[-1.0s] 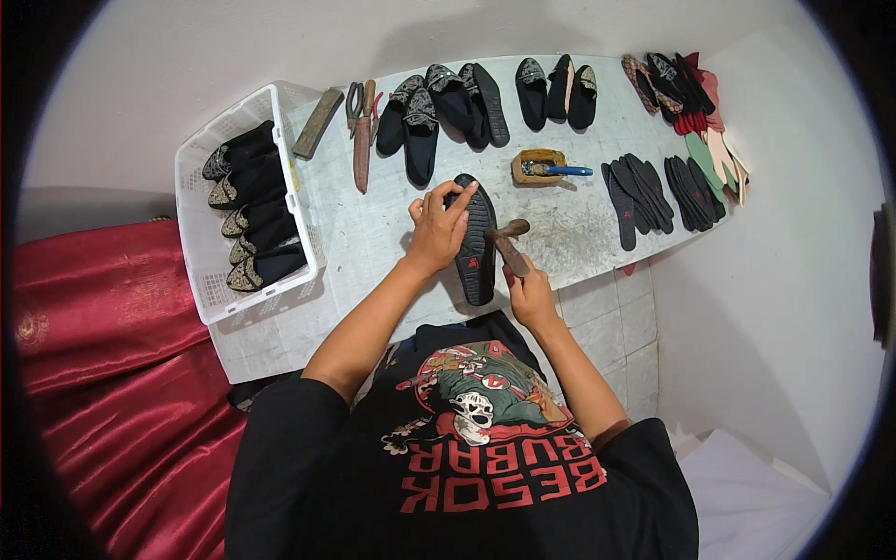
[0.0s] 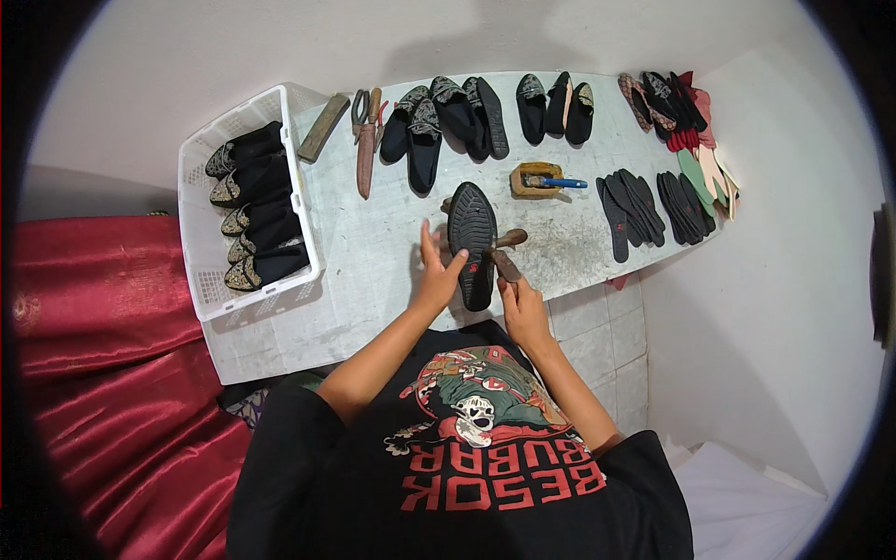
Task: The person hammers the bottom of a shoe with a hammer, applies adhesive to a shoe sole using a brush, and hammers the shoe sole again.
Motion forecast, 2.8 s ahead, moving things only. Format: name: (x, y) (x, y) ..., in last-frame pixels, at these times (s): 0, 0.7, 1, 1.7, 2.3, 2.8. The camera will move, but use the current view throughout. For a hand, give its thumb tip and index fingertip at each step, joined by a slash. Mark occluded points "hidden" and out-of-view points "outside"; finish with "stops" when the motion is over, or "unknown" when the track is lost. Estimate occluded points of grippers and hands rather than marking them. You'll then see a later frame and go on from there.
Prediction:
hammer with wooden handle: (507, 266) (510, 260) (517, 251) (513, 248) (468, 239) (483, 243)
left hand: (462, 249)/(430, 222) (481, 277)/(482, 275) (482, 279)/(484, 277) (470, 246)/(474, 254) (469, 247)/(467, 263) (467, 246)/(448, 242)
right hand: (503, 284)/(508, 290) (505, 276)/(511, 286) (512, 264)/(511, 272) (509, 262)/(513, 277) (474, 251)/(485, 258) (481, 260)/(492, 266)

